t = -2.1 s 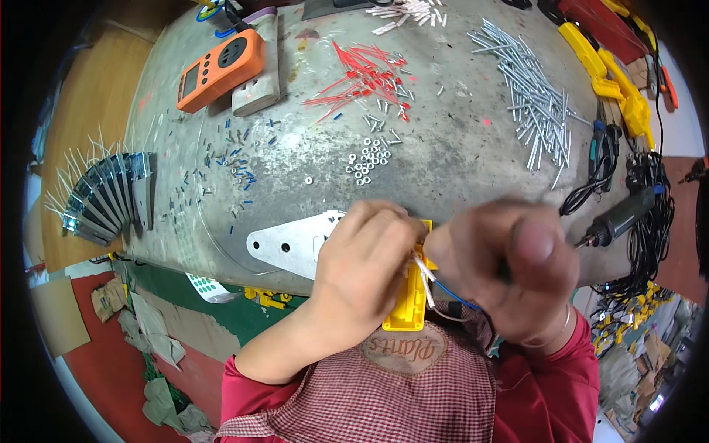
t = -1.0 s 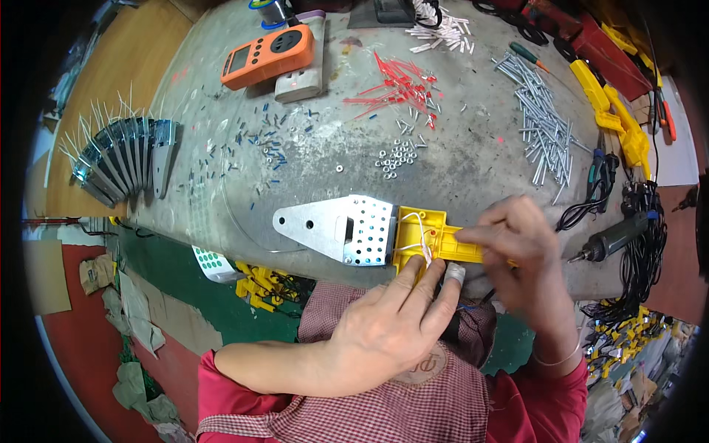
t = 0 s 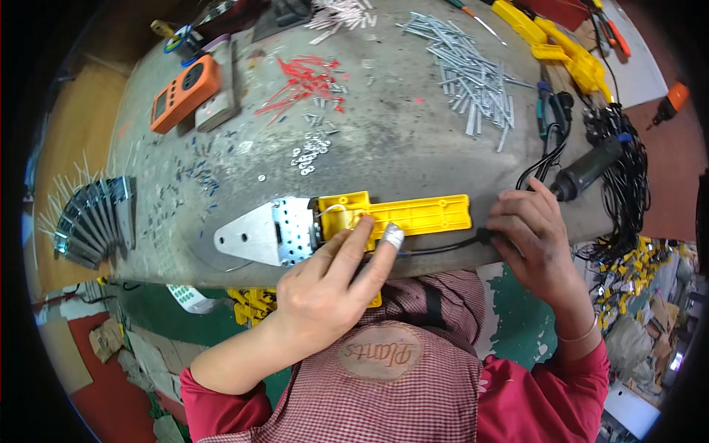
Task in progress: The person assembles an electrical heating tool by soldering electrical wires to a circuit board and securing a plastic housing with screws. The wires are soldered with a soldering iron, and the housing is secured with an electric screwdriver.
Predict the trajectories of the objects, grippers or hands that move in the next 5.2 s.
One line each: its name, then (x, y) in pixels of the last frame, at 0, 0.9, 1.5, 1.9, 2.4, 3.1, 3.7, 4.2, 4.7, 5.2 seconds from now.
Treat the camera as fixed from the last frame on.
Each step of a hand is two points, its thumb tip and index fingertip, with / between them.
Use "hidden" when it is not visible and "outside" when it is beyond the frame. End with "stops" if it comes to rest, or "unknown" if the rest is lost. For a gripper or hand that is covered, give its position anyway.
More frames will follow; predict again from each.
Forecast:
heating tool with metal plate and yellow housing: (319, 225) (310, 231) (309, 233) (316, 228) (329, 226) (339, 219) (344, 227) (354, 226) (362, 221) (360, 223)
yellow plastic housing cover: (580, 62) (580, 62) (553, 23) (567, 110) (561, 192) (387, 223) (388, 233) (400, 230) (411, 226) (409, 226)
left hand: (361, 268)/(389, 233) (362, 280)/(387, 227) (363, 285)/(386, 232) (363, 279)/(384, 231) (381, 270)/(380, 236) (384, 298)/(390, 276) (376, 297)/(392, 275) (382, 290)/(394, 272) stops
right hand: (499, 241)/(497, 222) (496, 161)/(493, 138) (592, 49)/(596, 35) (540, 132)/(542, 106) (485, 188)/(492, 147) (410, 237)/(385, 201) (399, 191)/(415, 188) (360, 121)/(362, 110) (362, 133)/(344, 113) (352, 139)/(333, 123)

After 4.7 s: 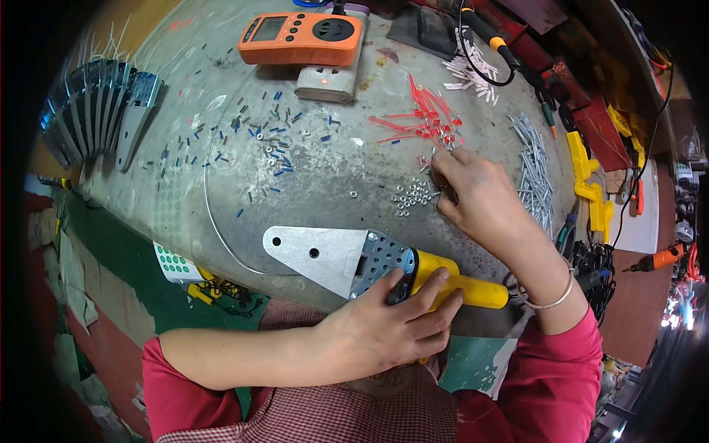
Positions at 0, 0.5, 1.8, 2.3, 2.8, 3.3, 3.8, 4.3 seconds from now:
heating tool with metal plate and yellow housing: (414, 272) (411, 273) (402, 270) (387, 270) (387, 270) (389, 269) (390, 266) (403, 268)
yellow plastic housing cover: (439, 286) (437, 285) (430, 283) (415, 283) (414, 280) (415, 280) (418, 279) (431, 282)
short silver screw: hidden hidden (445, 257) (430, 256) stops
short silver screw: hidden hidden hidden hidden hidden (503, 297) (490, 304) (490, 304)
left hand: (413, 339)/(434, 327) (412, 341)/(434, 325) (409, 343)/(436, 328) (405, 342)/(426, 324) (407, 339)/(429, 321) (407, 339)/(428, 320) (404, 333)/(425, 318) (397, 339)/(426, 322)
right hand: (447, 197)/(446, 173) (442, 200)/(439, 179) (450, 259)/(446, 246) (504, 292)/(502, 281) (501, 296)/(497, 285) (499, 302)/(503, 293) (473, 331)/(485, 326) (436, 350)/(445, 344)

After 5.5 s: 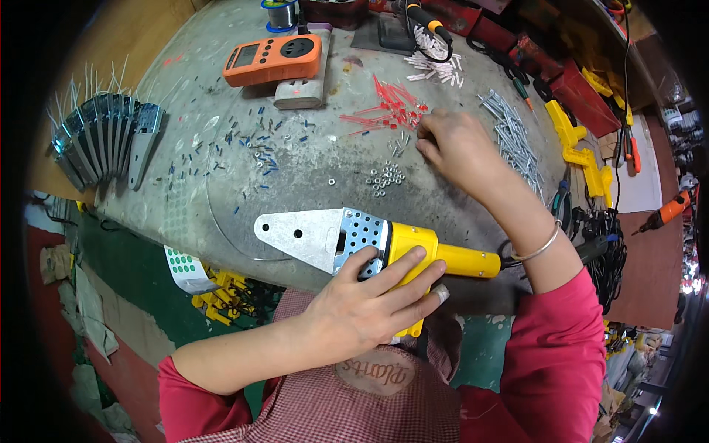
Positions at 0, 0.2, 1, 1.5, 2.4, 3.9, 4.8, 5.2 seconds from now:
yellow plastic housing cover: (415, 256) (414, 251) (407, 258) (421, 262) (418, 265) (415, 267) (401, 255) (397, 248)
dark green electric screwdriver: (593, 249) (593, 249) (593, 249) (593, 249) (593, 249) (592, 263) (578, 243) (570, 270)
long silver bolt: hidden hidden hidden (538, 191) (458, 253) hidden hidden hidden
left hand: (398, 320)/(431, 298) (402, 315)/(433, 289) (386, 342)/(421, 278) (411, 264)/(445, 247) (404, 243)/(452, 224) (427, 256)/(423, 239) (457, 281)/(470, 254) (449, 279)/(468, 252)
right hand: (424, 143)/(426, 135) (431, 152)/(439, 143) (456, 285)/(462, 276) (524, 196)/(529, 195) (462, 278)/(457, 253) (582, 263)/(596, 266) (633, 299)/(601, 215) (620, 308)/(609, 253)

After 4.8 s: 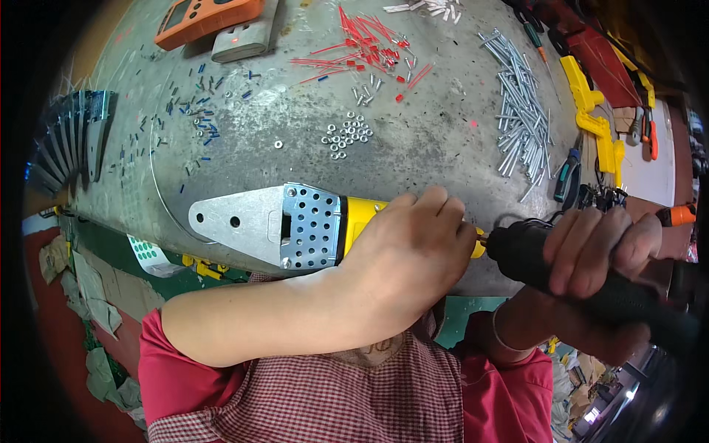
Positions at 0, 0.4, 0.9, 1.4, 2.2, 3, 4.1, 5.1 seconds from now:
heating tool with metal plate and yellow housing: (343, 229) (342, 221) (356, 222) (381, 222) (358, 199) (364, 206) (337, 226) (338, 226)
yellow plastic housing cover: (368, 230) (364, 220) (387, 233) (409, 230) (400, 216) (393, 214) (371, 235) (373, 235)
dark green electric screwdriver: (593, 286) (574, 316) (596, 310) (501, 243) (427, 417) (451, 424) (535, 223) (537, 221)
left hand: (435, 265)/(453, 234) (426, 259)/(450, 231) (375, 318)/(408, 290) (387, 314)/(415, 295) (386, 276)/(423, 256) (397, 281)/(413, 262) (305, 221)/(293, 212) (311, 220)/(317, 195)
right hand: (629, 373)/(630, 247) (610, 383)/(625, 305) unknown

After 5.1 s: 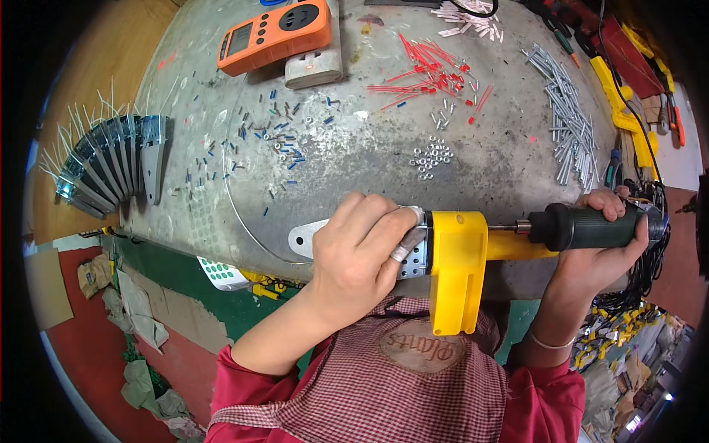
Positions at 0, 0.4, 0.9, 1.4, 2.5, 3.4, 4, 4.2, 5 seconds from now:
heating tool with metal plate and yellow housing: (429, 243) (374, 226) (386, 220) (377, 221) (354, 234) (427, 194) (365, 209) (370, 224) (432, 240)
yellow plastic housing cover: (461, 249) (422, 246) (428, 239) (427, 237) (412, 247) (447, 203) (407, 229) (417, 245) (462, 248)
dark green electric screwdriver: (593, 227) (591, 224) (597, 223) (593, 212) (585, 207) (591, 201) (590, 211) (585, 223) (596, 235)
left hand: (401, 237)/(410, 215) (358, 232)/(362, 210) (376, 210)/(372, 196) (381, 213)/(371, 192) (372, 230)/(357, 196) (364, 189)/(361, 171) (362, 192)/(348, 177) (351, 220)/(353, 205) (405, 239)/(402, 226)
right hand: (645, 224)/(628, 194) (627, 214)/(601, 194) (621, 209)/(595, 189) (617, 199)/(592, 175) (613, 195)/(588, 175) (616, 188)/(589, 166) (613, 195)/(589, 173) (627, 211)/(604, 190) (646, 235)/(631, 210)

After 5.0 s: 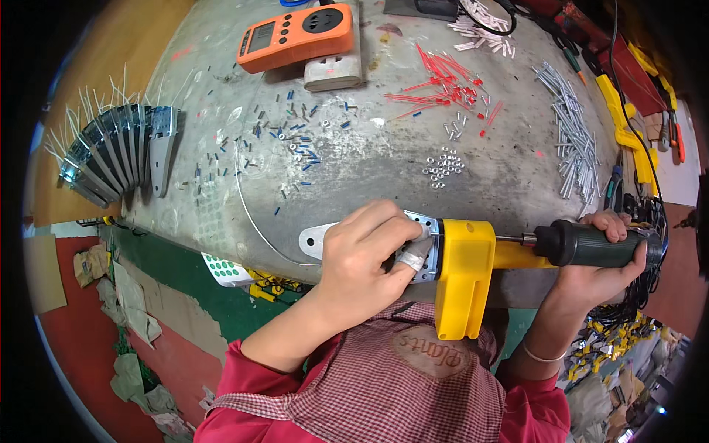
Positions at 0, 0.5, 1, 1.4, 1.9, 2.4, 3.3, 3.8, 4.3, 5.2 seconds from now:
dark green electric screwdriver: (596, 246) (592, 245) (591, 243) (592, 244) (606, 229) (596, 238) (593, 235) (593, 239) (591, 239) (601, 270)
left hand: (415, 247)/(413, 235) (417, 242)/(419, 223) (412, 242)/(420, 223) (414, 241)/(420, 221) (419, 244)/(425, 223) (409, 238)/(418, 222) (404, 174)/(403, 165) (411, 246)/(407, 238) (408, 243)/(415, 226) (417, 167)/(415, 161)
right hand: (644, 246)/(629, 222) (644, 245)/(630, 217) (641, 244)/(627, 217) (643, 246)/(628, 218) (649, 258)/(632, 186) (642, 243)/(628, 203) (641, 247)/(623, 198) (643, 248)/(630, 218) (646, 236)/(629, 211) (650, 281)/(642, 237)

